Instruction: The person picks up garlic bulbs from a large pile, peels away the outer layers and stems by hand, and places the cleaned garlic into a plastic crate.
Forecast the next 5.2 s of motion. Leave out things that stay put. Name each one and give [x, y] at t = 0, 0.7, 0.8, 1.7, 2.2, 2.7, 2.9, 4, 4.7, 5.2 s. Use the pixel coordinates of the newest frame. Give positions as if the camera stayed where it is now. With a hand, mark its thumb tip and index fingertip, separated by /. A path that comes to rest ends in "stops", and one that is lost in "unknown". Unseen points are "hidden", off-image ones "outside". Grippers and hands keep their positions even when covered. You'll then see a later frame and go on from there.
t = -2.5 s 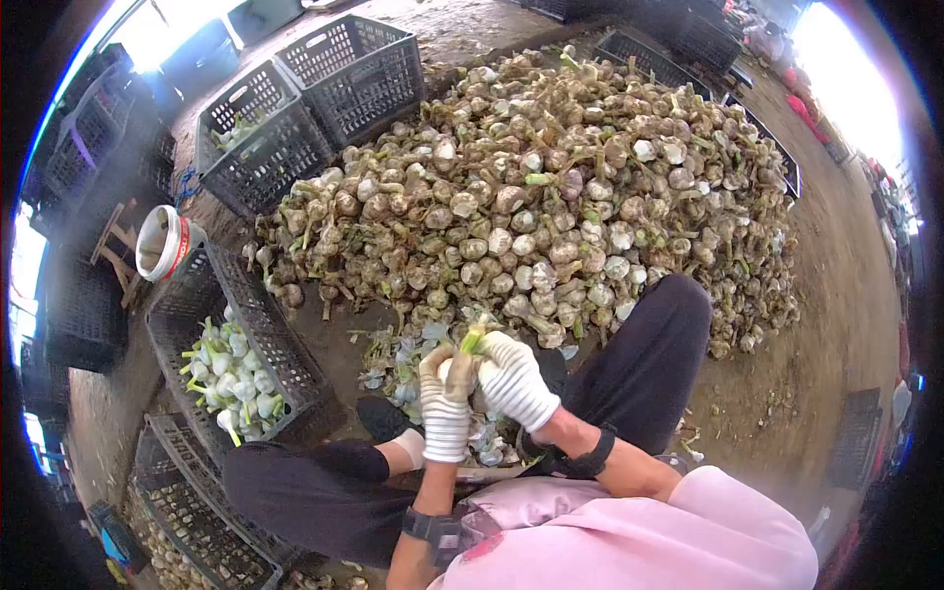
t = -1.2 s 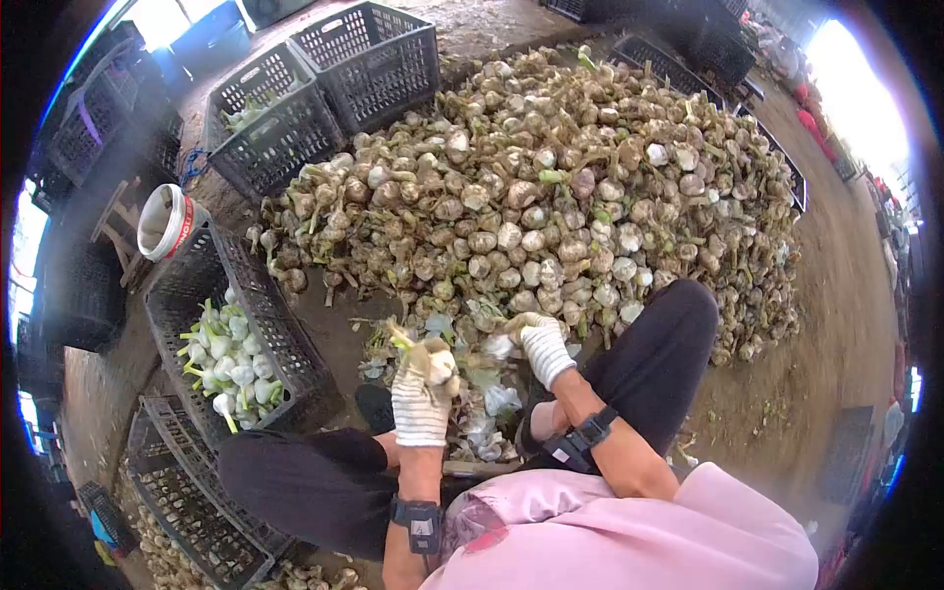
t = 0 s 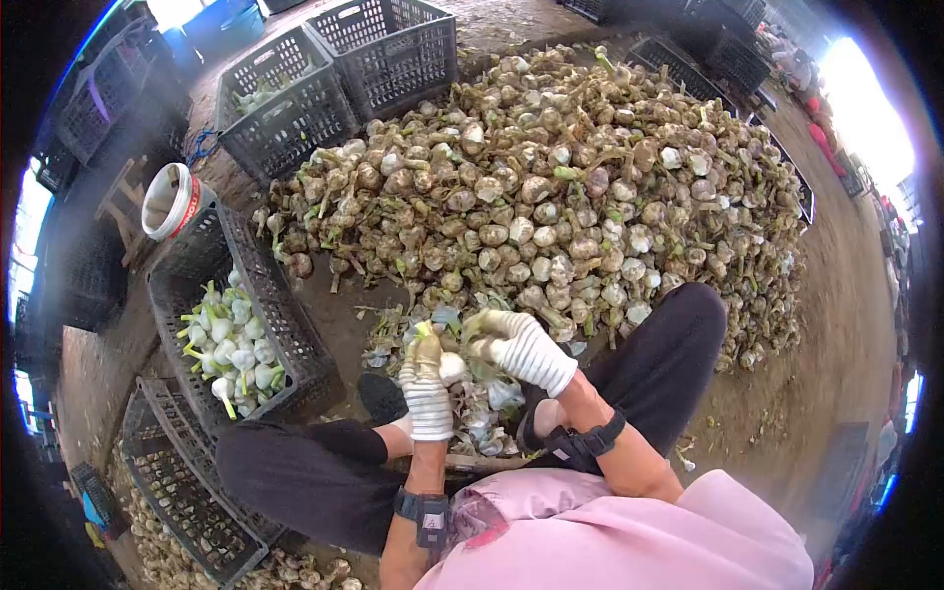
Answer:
garlic bulb with green stem: [447, 366] [451, 360] [441, 362] [452, 348] [272, 350] hidden hidden hidden hidden hidden
garlic bulb with green stem: hidden hidden hidden hidden hidden hidden [423, 289] [479, 361] [444, 366] [446, 374]
left hand: [429, 340]/[441, 334] [434, 340]/[446, 338] [414, 342]/[430, 336] [452, 365]/[442, 341] [267, 368]/[290, 345] [405, 345]/[398, 328] [398, 332]/[413, 321] [492, 367]/[467, 332] [414, 346]/[440, 341] [413, 344]/[446, 350]
right hand: [478, 348]/[466, 332] [495, 325]/[486, 321] [500, 330]/[492, 321] [505, 343]/[498, 341] [458, 337]/[460, 333] [428, 253]/[438, 253] [425, 302]/[421, 294] [515, 361]/[498, 339] [476, 354]/[462, 335] [489, 372]/[473, 370]

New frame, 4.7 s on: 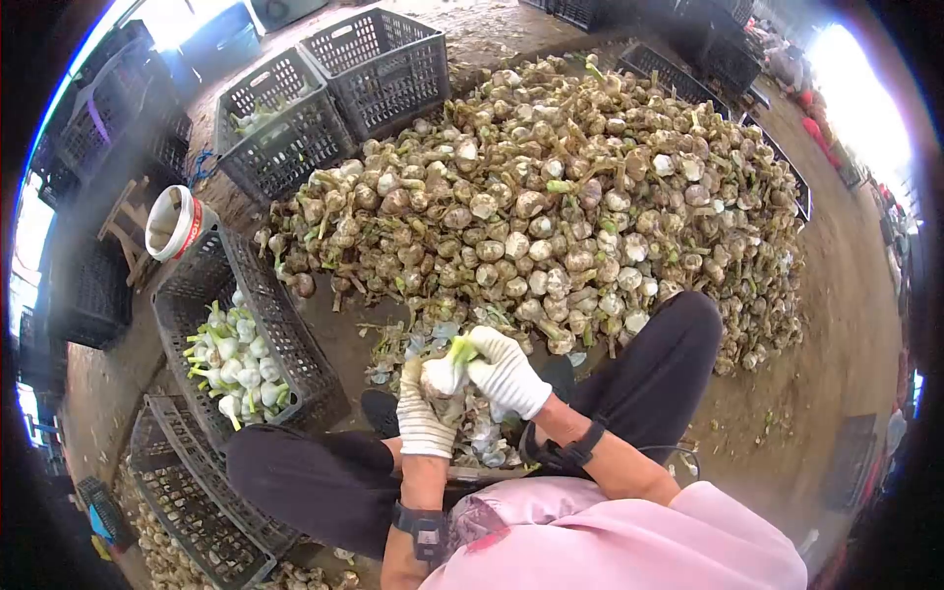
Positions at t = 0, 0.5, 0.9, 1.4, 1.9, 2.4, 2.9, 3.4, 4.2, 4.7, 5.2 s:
garlic bulb with green stem: [441, 376] [443, 384] [449, 382] [440, 379] [444, 380] [412, 369] hidden hidden hidden hidden hidden
garlic bulb with green stem: hidden hidden hidden hidden hidden hidden hidden [399, 205] [458, 355] [468, 355] [460, 356]
left hand: [412, 358]/[437, 352] [410, 356]/[443, 361] [431, 357]/[437, 358] [434, 353]/[432, 354] [454, 357]/[447, 363] [374, 358]/[391, 354] [330, 371]/[345, 363] [380, 359]/[388, 358] [474, 360]/[455, 333] [476, 359]/[455, 336] [461, 354]/[446, 336]
right hand: [472, 364]/[458, 346] [485, 381]/[469, 380] [484, 364]/[470, 360] [454, 369]/[447, 354] [464, 373]/[456, 357] [484, 408]/[477, 407] [429, 315]/[432, 308] [396, 218]/[402, 212] [481, 332]/[474, 328] [493, 339]/[484, 334] [489, 348]/[478, 339]

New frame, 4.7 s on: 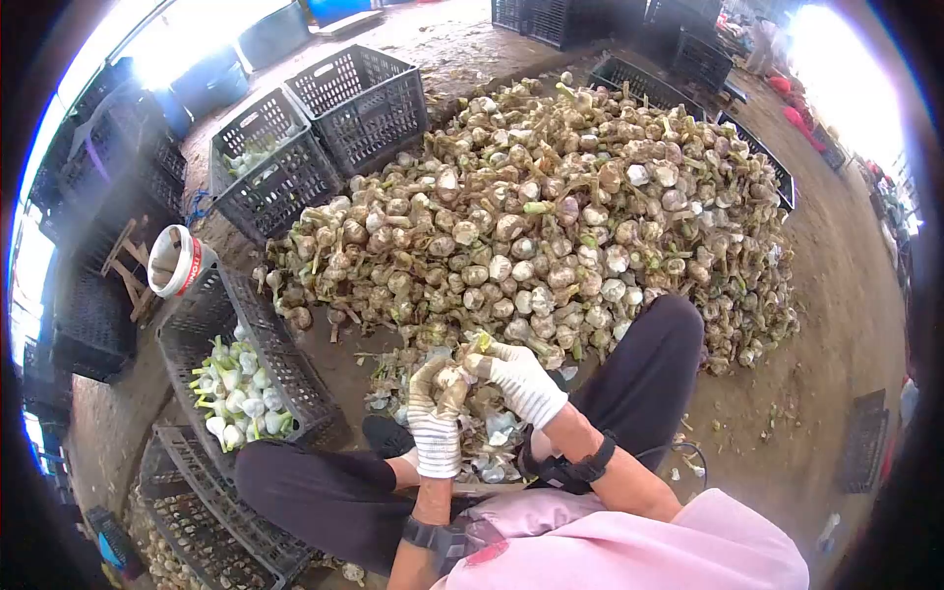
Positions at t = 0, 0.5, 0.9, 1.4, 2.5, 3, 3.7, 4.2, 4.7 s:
garlic bulb with green stem: [451, 379] [444, 380] [450, 389] [436, 400] [427, 386] [415, 383] [427, 401] stops
left hand: [459, 382]/[439, 362] [445, 378]/[432, 362] [424, 377]/[443, 379] [444, 391]/[424, 370] [403, 379]/[418, 379] [392, 378]/[408, 377] [415, 376]/[410, 380] [411, 377]/[407, 379] [420, 379]/[414, 380]
right hand: [473, 363]/[465, 359] [470, 371]/[460, 364] [470, 380]/[459, 365] [467, 392]/[455, 393] [461, 428]/[456, 417] [448, 383]/[441, 365] [435, 398]/[439, 392] [447, 389]/[442, 385] [449, 387]/[444, 386]

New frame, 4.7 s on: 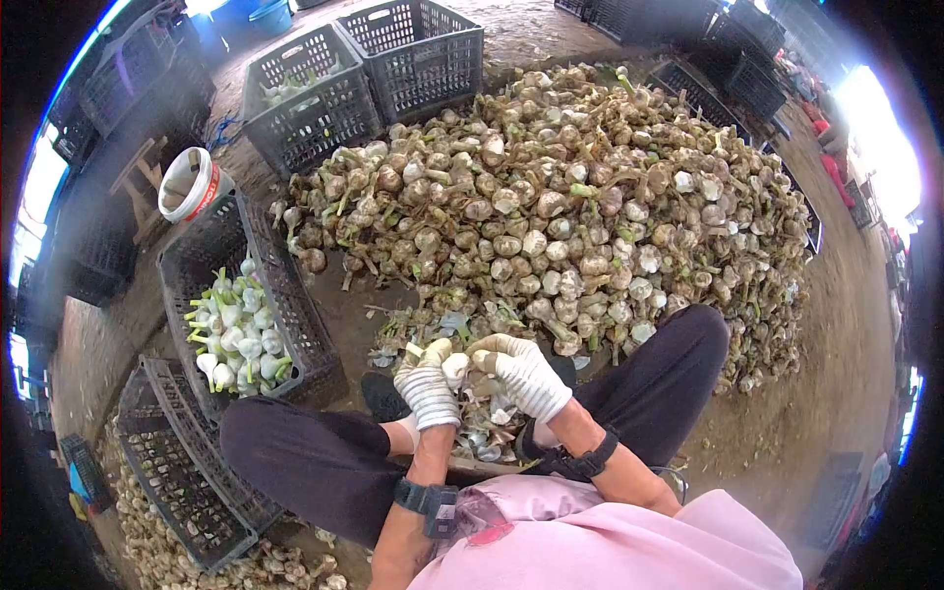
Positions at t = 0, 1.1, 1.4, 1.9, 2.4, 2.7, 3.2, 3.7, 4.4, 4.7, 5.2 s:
garlic bulb with green stem: [453, 367] [435, 368] [443, 364] [442, 365] [323, 119] hidden hidden hidden hidden hidden hidden
garlic bulb with green stem: hidden hidden hidden hidden hidden [423, 269] [442, 330] [487, 350] [485, 359] [467, 362] [466, 367]
left hand: [443, 343]/[437, 344] [421, 343]/[423, 344] [432, 342]/[428, 344] [431, 343]/[426, 345] [413, 343]/[424, 351] [417, 350]/[426, 356] [431, 327]/[438, 320] [493, 347]/[479, 334] [491, 359]/[480, 342] [444, 340]/[468, 347] [444, 342]/[460, 343]
right hand: [479, 357]/[472, 354] [469, 405]/[473, 401] [462, 350]/[466, 336] [466, 324]/[447, 344] [379, 150]/[367, 159] [426, 287]/[427, 274] [450, 304]/[444, 300] [503, 330]/[496, 328] [505, 349]/[496, 341] [497, 356]/[487, 343] [496, 363]/[484, 356]

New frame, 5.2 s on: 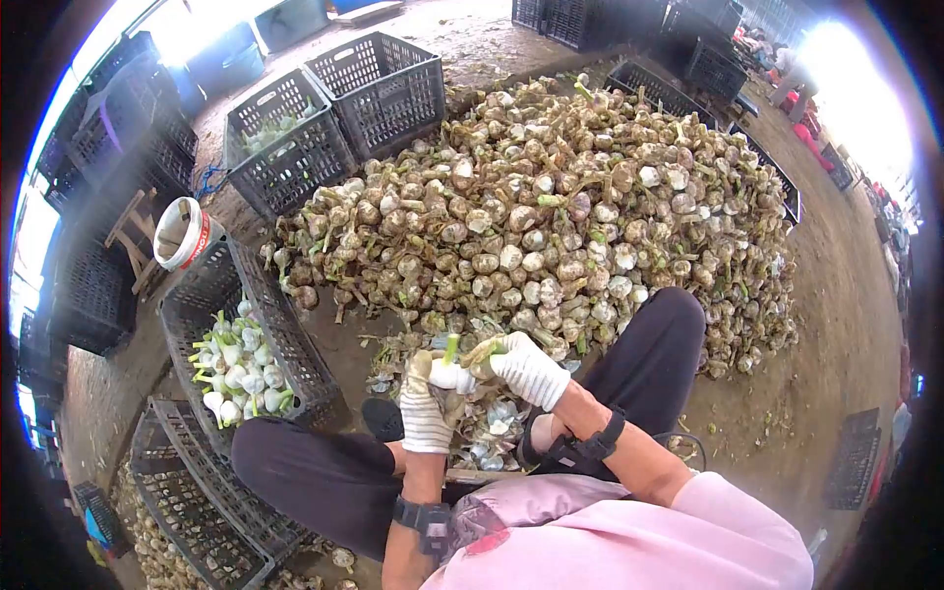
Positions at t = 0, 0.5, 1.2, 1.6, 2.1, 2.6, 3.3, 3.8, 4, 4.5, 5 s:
garlic bulb with green stem: [448, 376] [443, 381] [440, 373] [441, 382] [440, 384] [437, 386] [425, 378] [281, 174] hidden hidden hidden
garlic bulb with green stem: hidden hidden hidden hidden hidden hidden hidden hidden [412, 297] [424, 353] [452, 367]
left hand: [425, 355]/[441, 356] [429, 359]/[440, 361] [411, 361]/[427, 360] [429, 360]/[430, 360] [430, 356]/[428, 362] [425, 359]/[426, 365] [400, 364]/[416, 354] [389, 372]/[400, 375] [394, 371]/[402, 373] [413, 349]/[416, 340] [445, 360]/[447, 347]
right hand: [476, 370]/[464, 365] [491, 353]/[479, 343] [488, 358]/[476, 343] [466, 365]/[460, 364] [457, 379]/[452, 371] [462, 377]/[452, 369] [485, 397]/[469, 378] [338, 224]/[339, 207] [411, 303]/[413, 289] [432, 334]/[419, 327] [486, 337]/[474, 328]

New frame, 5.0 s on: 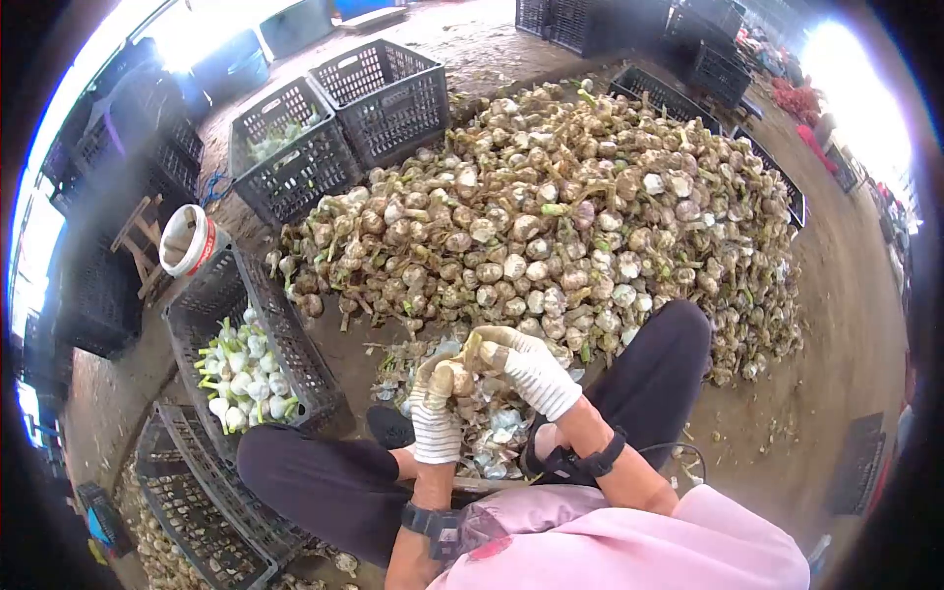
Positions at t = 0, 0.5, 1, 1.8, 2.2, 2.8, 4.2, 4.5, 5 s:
garlic bulb with green stem: [454, 379] [462, 385] [460, 391] [454, 395] [456, 398] [431, 389] [433, 397] [423, 402] [340, 248]
left hand: [446, 372]/[449, 359] [480, 387]/[456, 368] [456, 381]/[452, 369] [436, 372]/[459, 372] [448, 378]/[454, 374] [396, 376]/[420, 367] [407, 373]/[419, 377] [381, 378]/[404, 384] [401, 384]/[409, 384]
right hand: [487, 349]/[477, 340] [483, 366]/[475, 361] [485, 383]/[472, 373] [494, 386]/[479, 383] [493, 394]/[472, 379] [484, 434]/[464, 415] [446, 407]/[426, 392] [428, 400]/[422, 372] [350, 250]/[348, 246]

